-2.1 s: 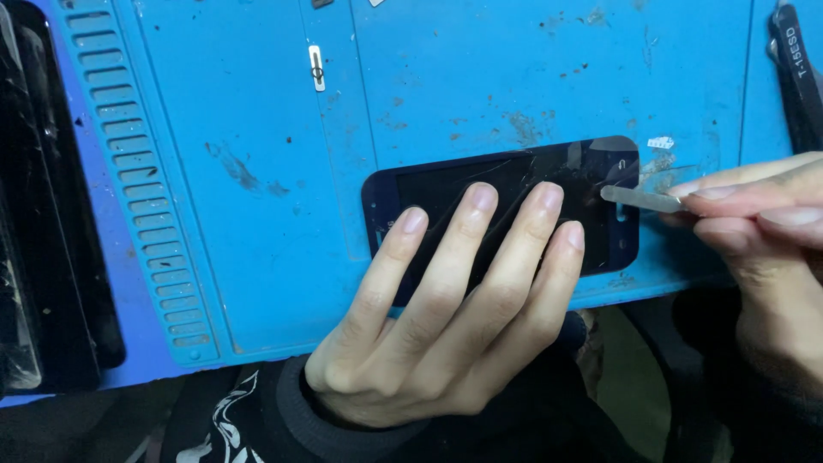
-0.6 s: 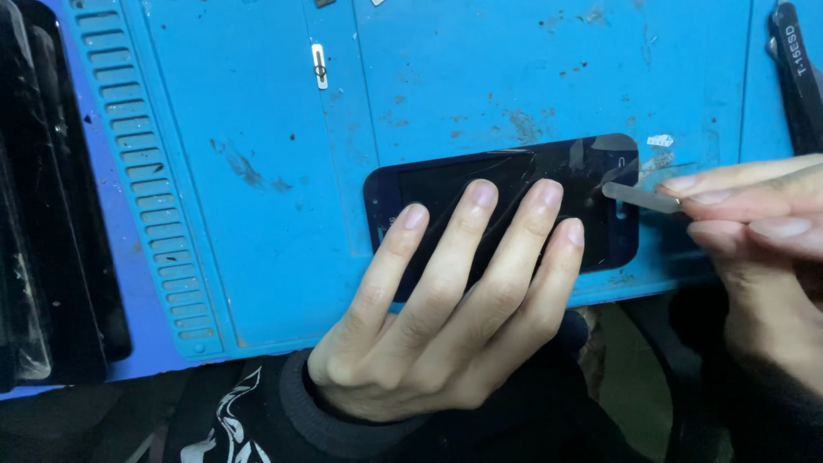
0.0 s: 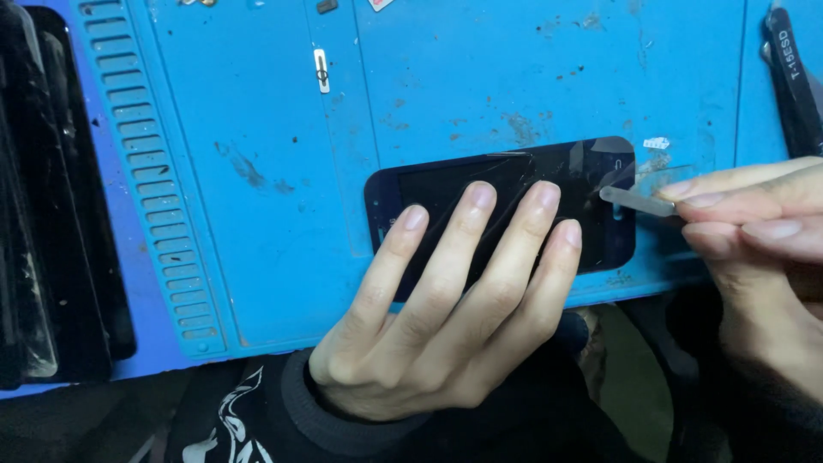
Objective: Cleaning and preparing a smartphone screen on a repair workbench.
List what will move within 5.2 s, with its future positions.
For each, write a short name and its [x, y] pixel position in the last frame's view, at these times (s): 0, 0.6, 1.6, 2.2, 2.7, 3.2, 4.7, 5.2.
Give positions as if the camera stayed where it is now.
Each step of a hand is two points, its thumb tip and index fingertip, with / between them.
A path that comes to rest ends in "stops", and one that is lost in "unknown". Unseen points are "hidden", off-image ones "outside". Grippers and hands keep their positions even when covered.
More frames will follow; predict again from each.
metal scraper tool with flat blade: [678, 210] [671, 208] [672, 208] [676, 210] [679, 199] [732, 217] outside outside
left hand: [546, 274]/[555, 227] [545, 276]/[561, 221] [543, 277]/[565, 220] [546, 278]/[568, 222] [548, 275]/[571, 219] [547, 279]/[569, 225] [542, 309]/[593, 246] [531, 287]/[590, 220]
right hand: [700, 218]/[731, 232] [700, 221]/[725, 240] [689, 225]/[722, 232] [688, 220]/[733, 218] [695, 211]/[719, 218] [693, 193]/[724, 221] outside unknown

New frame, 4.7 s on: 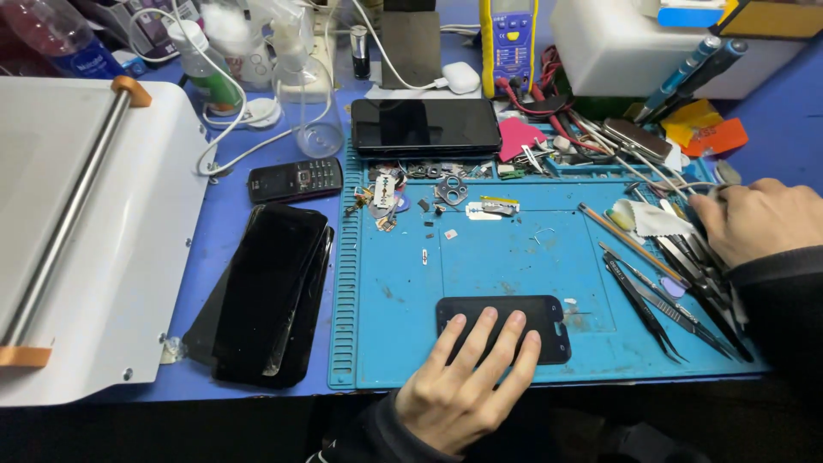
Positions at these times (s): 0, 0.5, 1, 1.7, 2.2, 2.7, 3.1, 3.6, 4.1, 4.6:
grey cleaning cloth: hidden hidden hidden [571, 348] [561, 319] [568, 360] [562, 332] [583, 378] [577, 335] [576, 351]
left hand: [515, 369]/[529, 333] [508, 356]/[523, 320] [511, 359]/[526, 324] [518, 366]/[529, 332] [512, 364]/[526, 332] [514, 369]/[514, 346] stops

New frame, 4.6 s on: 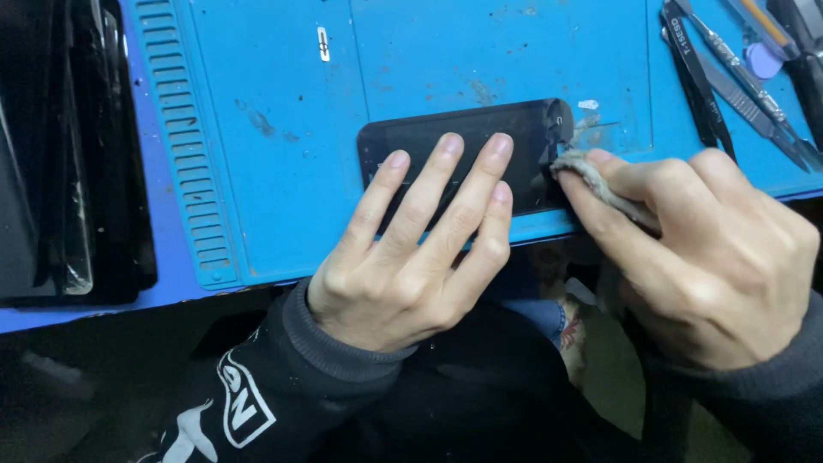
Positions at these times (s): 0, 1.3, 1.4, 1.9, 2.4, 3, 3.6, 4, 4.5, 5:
grey cleaning cloth: [594, 183] [591, 164] [609, 194] [604, 192] [597, 162] [597, 175] [646, 174] [605, 151] [609, 211] [620, 216]
left hand: [488, 225]/[496, 189] [494, 216]/[492, 188] [490, 219]/[489, 192] [491, 220]/[490, 193] [491, 226]/[496, 191] [491, 227]/[495, 194] [500, 223]/[495, 195] [486, 218]/[483, 199] [491, 218]/[492, 193] [505, 222]/[505, 192]
right hand: [623, 242]/[577, 177] [606, 212]/[567, 156] [612, 226]/[570, 169] [615, 227]/[574, 160] [603, 209]/[568, 148] [595, 192]/[566, 147] [651, 221]/[612, 187] [629, 182]/[571, 145] [634, 251]/[587, 191] [648, 276]/[597, 216]

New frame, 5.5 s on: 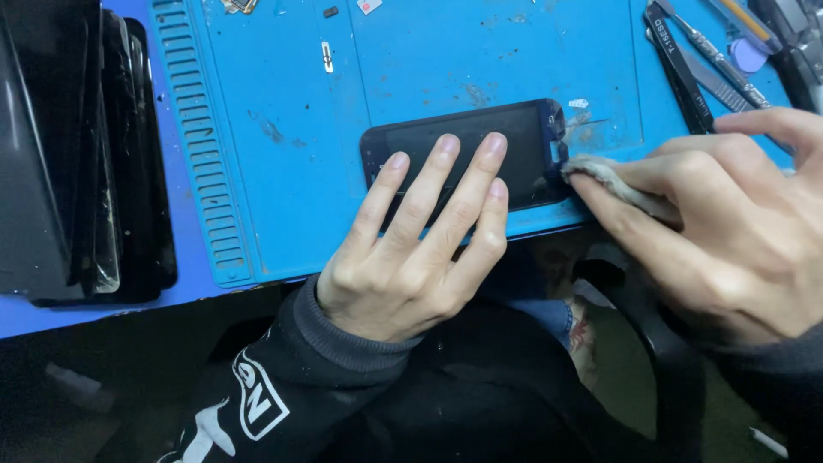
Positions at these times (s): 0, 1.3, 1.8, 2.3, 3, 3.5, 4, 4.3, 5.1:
grey cleaning cloth: [610, 180] [573, 184] [579, 183] [577, 196] [579, 209] [668, 196] [625, 213] [614, 198] [606, 206]
left hand: [484, 215]/[489, 183] [487, 224]/[479, 198] [482, 221]/[477, 195] [480, 223]/[477, 195] [483, 228]/[482, 196] [478, 225]/[484, 192] [417, 236]/[447, 195] [415, 244]/[459, 205] [434, 244]/[472, 206]
right hand: [629, 235]/[582, 186] [591, 234]/[547, 182] [599, 233]/[553, 176] [594, 241]/[550, 185] [602, 247]/[561, 212] [645, 217]/[636, 184] [609, 241]/[624, 227] [629, 233]/[641, 222] [610, 231]/[640, 241]

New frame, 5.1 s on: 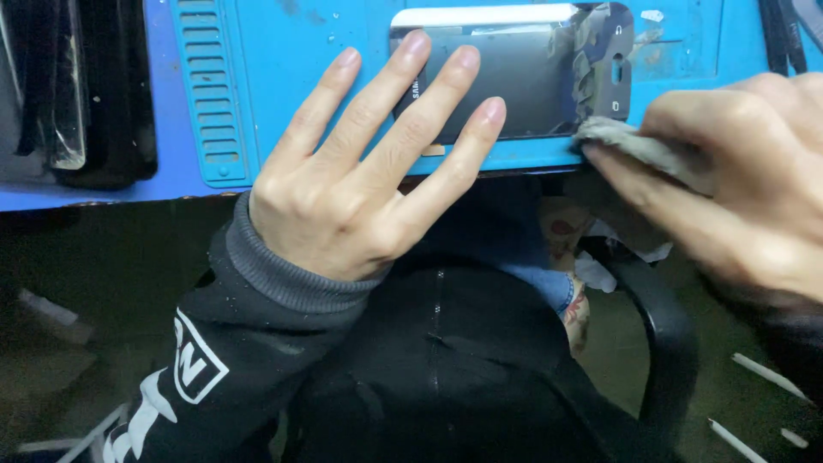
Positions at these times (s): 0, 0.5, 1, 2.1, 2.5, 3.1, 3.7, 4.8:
grey cleaning cloth: [635, 147] [624, 152] [618, 147] [598, 138] [637, 130] [587, 134] [599, 130] [591, 126]
left hand: [447, 149]/[497, 99] [441, 155]/[492, 98] [438, 156]/[492, 95] [430, 149]/[483, 90] [428, 150]/[483, 90] [429, 149]/[480, 89] [424, 152]/[476, 89] [424, 150]/[473, 83]
right hand: [639, 174]/[670, 188] [633, 178]/[636, 136] [619, 176]/[632, 178] [611, 184]/[572, 151] [603, 163]/[603, 153] [636, 183]/[571, 144] [591, 171]/[562, 143] [577, 177]/[526, 139]

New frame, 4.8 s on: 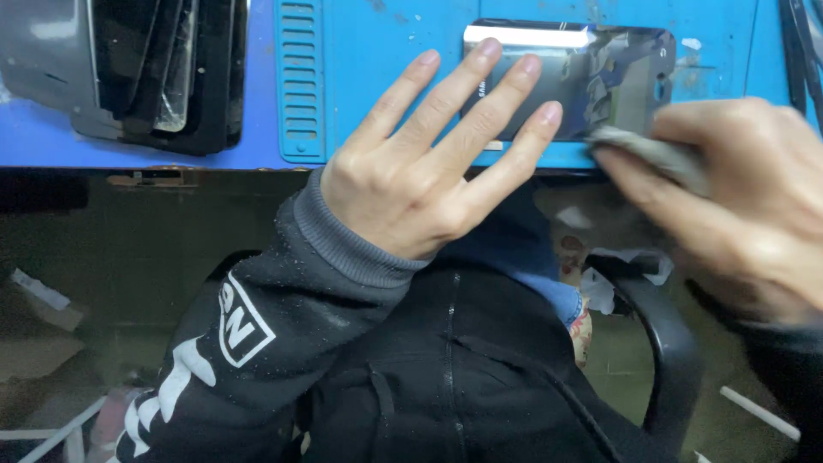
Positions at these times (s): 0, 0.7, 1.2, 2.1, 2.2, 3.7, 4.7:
grey cleaning cloth: [648, 152] [609, 156] [595, 154] [602, 152] [603, 152] [596, 155] [547, 157]
left hand: [497, 155]/[554, 102] [491, 148]/[532, 100] [488, 140]/[505, 122] [468, 119]/[499, 72] [469, 118]/[500, 72] [458, 125]/[501, 71] [461, 118]/[506, 70]
right hand: [626, 197]/[590, 156] [605, 195]/[585, 160] [616, 198]/[578, 157] [596, 202]/[551, 158] [590, 198]/[552, 159] [583, 201]/[540, 156] [571, 198]/[536, 156]

